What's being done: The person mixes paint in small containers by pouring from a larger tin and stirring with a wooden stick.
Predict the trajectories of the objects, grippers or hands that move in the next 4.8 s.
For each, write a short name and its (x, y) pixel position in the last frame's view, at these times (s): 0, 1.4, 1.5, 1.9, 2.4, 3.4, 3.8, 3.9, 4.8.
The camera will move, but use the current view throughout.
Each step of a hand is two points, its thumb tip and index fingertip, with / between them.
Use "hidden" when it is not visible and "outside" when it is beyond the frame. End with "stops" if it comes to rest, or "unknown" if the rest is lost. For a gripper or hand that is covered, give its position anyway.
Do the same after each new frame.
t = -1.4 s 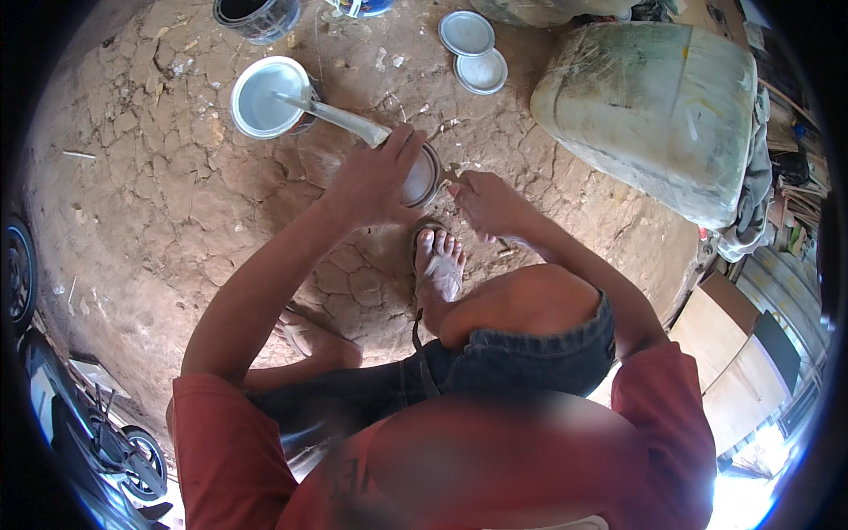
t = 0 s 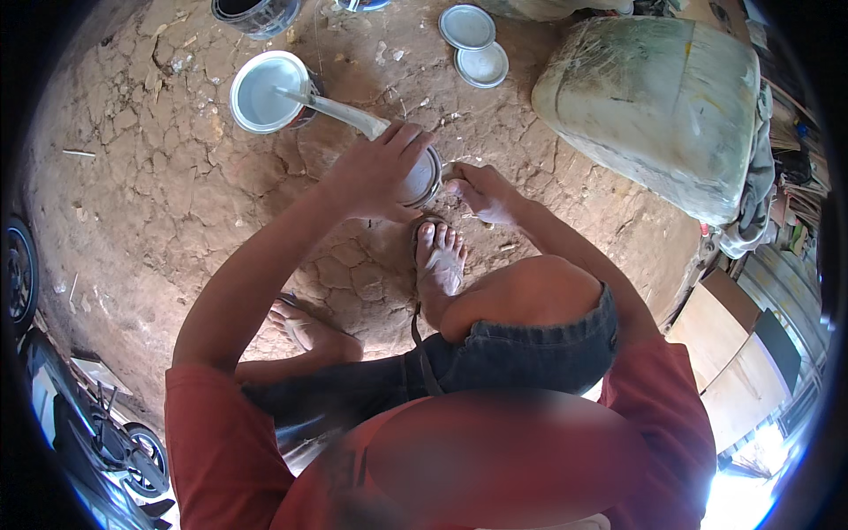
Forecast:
left hand: (413, 212)/(426, 134) (431, 196)/(408, 123) (428, 195)/(409, 124) (422, 193)/(411, 126) (426, 190)/(413, 125) (421, 186)/(415, 120) (421, 189)/(415, 122) (422, 189)/(417, 123) (418, 194)/(427, 128)
right hand: (446, 183)/(446, 181) (467, 193)/(464, 198) (465, 194)/(466, 200) (461, 190)/(464, 194) (459, 191)/(472, 189) (451, 182)/(454, 180) (448, 180)/(458, 180) (448, 180)/(455, 178) (447, 178)/(451, 174)

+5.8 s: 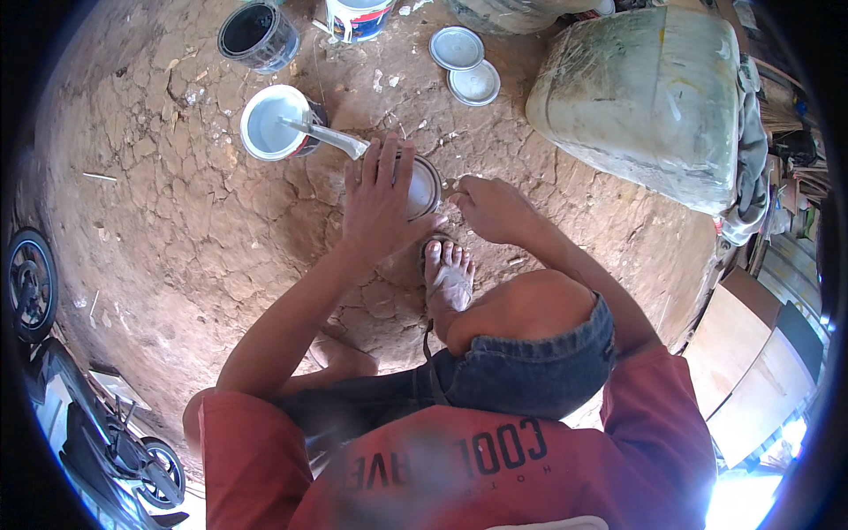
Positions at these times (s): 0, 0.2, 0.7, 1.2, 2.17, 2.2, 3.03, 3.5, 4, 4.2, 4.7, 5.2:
small metal prying tool: (453, 189) (453, 190) (448, 191) (466, 208) (456, 187) (456, 187) (453, 186) (453, 181) (448, 176) (452, 148) (495, 171) (482, 218)
left hand: (425, 215)/(410, 144) (428, 211)/(410, 144) (428, 210)/(410, 146) (427, 208)/(411, 144) (429, 208)/(412, 145) (429, 208)/(412, 145) (429, 207)/(413, 145) (427, 210)/(411, 146) (425, 209)/(409, 145) (427, 210)/(414, 144) (436, 211)/(420, 152) (454, 215)/(444, 214)
right hand: (454, 199)/(467, 197) (456, 197)/(467, 192) (444, 197)/(449, 196) (463, 203)/(459, 202) (460, 197)/(464, 192) (460, 197)/(464, 193) (453, 194)/(461, 192) (443, 192)/(454, 184) (440, 178)/(435, 180) (442, 155)/(441, 160) (496, 163)/(488, 157) (509, 194)/(530, 164)

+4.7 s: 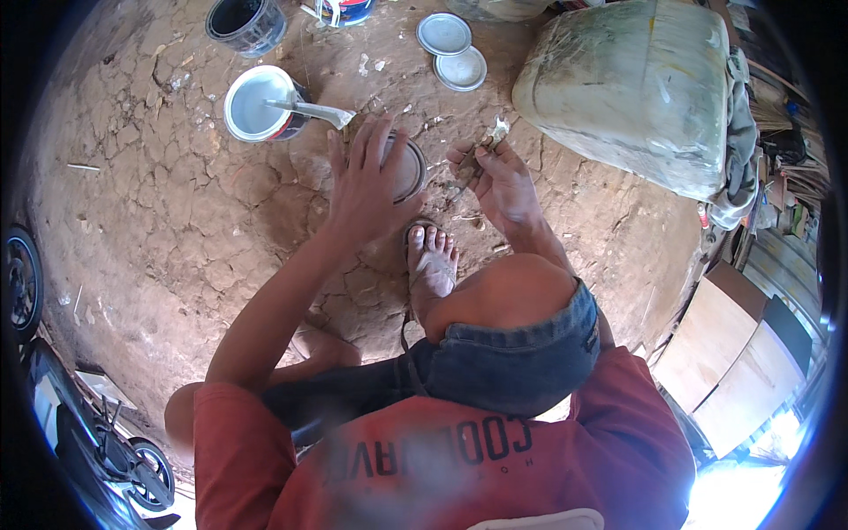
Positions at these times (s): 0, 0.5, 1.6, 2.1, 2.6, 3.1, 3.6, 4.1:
small metal prying tool: (480, 154) (466, 200) (442, 178) (441, 175) (438, 178) (441, 175) stops
left hand: (419, 194)/(405, 134) (439, 197)/(428, 196) (416, 189)/(390, 125) (411, 195)/(393, 128) (406, 194)/(406, 127) (403, 198)/(410, 130) (399, 204)/(412, 139) (395, 209)/(416, 141)
right hand: (481, 146)/(473, 140) (494, 176)/(515, 148) (442, 191)/(453, 194) (433, 185)/(442, 181) (438, 197)/(436, 199) (441, 188)/(449, 181) (439, 186)/(446, 185) (436, 182)/(446, 180)

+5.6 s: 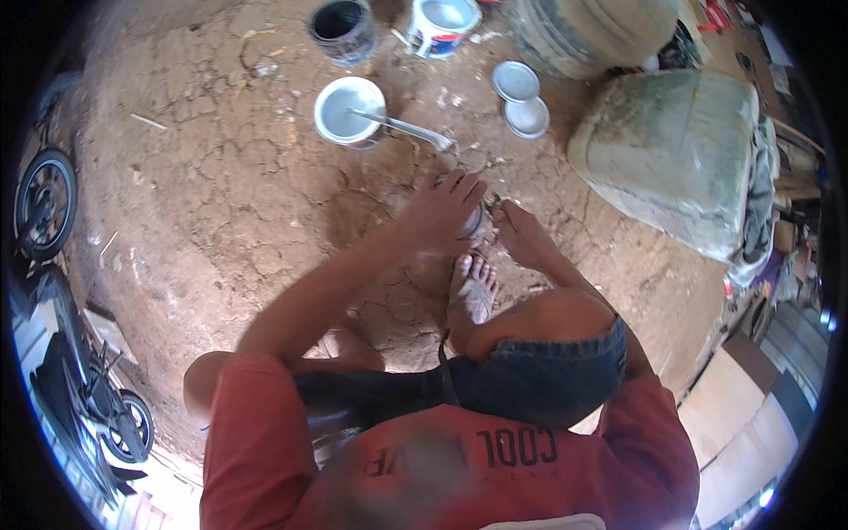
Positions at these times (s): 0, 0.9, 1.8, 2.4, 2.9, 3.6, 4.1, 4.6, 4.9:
metal tin of white paint with red label: (457, 215) (453, 210) (452, 205) (450, 211) (447, 209) (449, 207) (454, 191) (446, 184) (446, 184)
round metal tin lid: (461, 213) (455, 207) (456, 203) (453, 209) (450, 208) (450, 203) (428, 206) (392, 203) (389, 197)
small metal prying tool: (496, 205) (490, 195) (490, 193) (491, 207) (493, 148) hidden hidden hidden hidden
paint-coated wooden stirring stick: (401, 127) (401, 127) (401, 127) (401, 127) (401, 127) (401, 127) (401, 127) (401, 127) (419, 120)
left hand: (470, 245)/(476, 184) (469, 238)/(436, 169) (473, 234)/(442, 166) (458, 239)/(462, 171) (457, 239)/(461, 170) (464, 231)/(461, 170) (448, 241)/(423, 164) (364, 182)/(379, 189) (344, 159)/(336, 152)
right hand: (494, 215)/(498, 217) (492, 206)/(501, 208) (489, 201)/(497, 202) (488, 212)/(493, 216) (497, 167)/(503, 150) (434, 236)/(458, 172) (444, 227)/(465, 156) (417, 142)/(422, 92) (414, 112)/(417, 113)

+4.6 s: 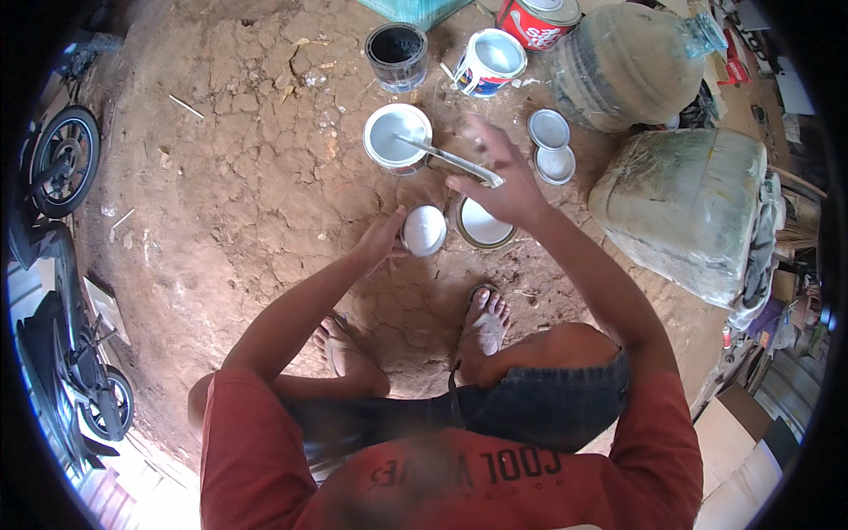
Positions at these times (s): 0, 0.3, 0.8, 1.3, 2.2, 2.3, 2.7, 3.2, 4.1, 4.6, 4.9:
metal tin of white paint with red label: (485, 221) (485, 221) (485, 221) (485, 221) (485, 221) (485, 221) (486, 228) (482, 198) (454, 136) (451, 136) (447, 134)
paint-coated wooden stirring stick: (448, 158) (470, 156) (577, 181) (531, 227) (355, 50) stops
left hand: (400, 207)/(411, 216) (383, 181)/(374, 174) (370, 124)/(380, 123) (367, 135)/(374, 131) (429, 196)/(419, 176) (445, 196)/(453, 181) (449, 221)/(460, 207) (449, 191)/(470, 196) (451, 160)/(489, 156) (451, 160)/(487, 154) (447, 159)/(484, 153)
right hand: (461, 175)/(472, 129) (469, 147)/(470, 149) (639, 164)/(623, 166) (533, 210)/(533, 210) (521, 253)/(545, 221) (502, 264)/(536, 216) (458, 258)/(516, 197) (496, 224)/(484, 143) (482, 151)/(429, 75) (474, 157)/(422, 77) (473, 154)/(421, 74)

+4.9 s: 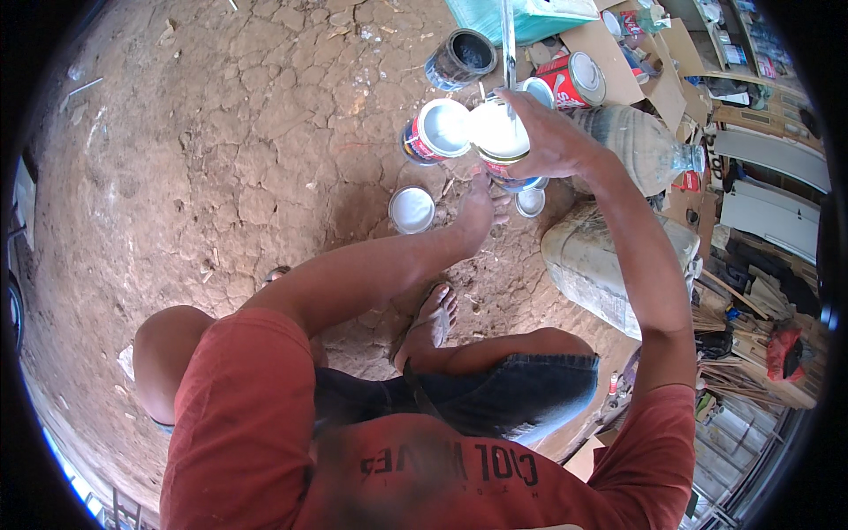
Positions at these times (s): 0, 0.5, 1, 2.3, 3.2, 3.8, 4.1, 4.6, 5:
metal tin of white paint with red label: (504, 144) (504, 142) (504, 142) (521, 156) (521, 162) (535, 168) stops
round metal tin lid: (411, 209) (411, 209) (411, 209) (411, 209) (401, 210) (434, 218) (439, 211) (505, 149) (528, 149)
paint-coated wooden stirring stick: (509, 50) (509, 50) (509, 50) (509, 50) (509, 50) (609, 166) (619, 181) (664, 221) (654, 230)
left hand: (477, 162)/(493, 169) (484, 164)/(492, 171) (503, 172)/(512, 176) (461, 257)/(461, 241) (383, 196)/(376, 203) (418, 208)/(409, 209) (430, 212)/(420, 209) (487, 173)/(480, 165) (507, 170)/(508, 160)
right hand: (512, 169)/(502, 89) (512, 169)/(501, 86) (513, 171)/(502, 91) (512, 181)/(555, 114) (495, 172)/(542, 150) (546, 150)/(549, 155) (554, 158)/(554, 161) (620, 186)/(612, 185) (611, 194)/(606, 194)

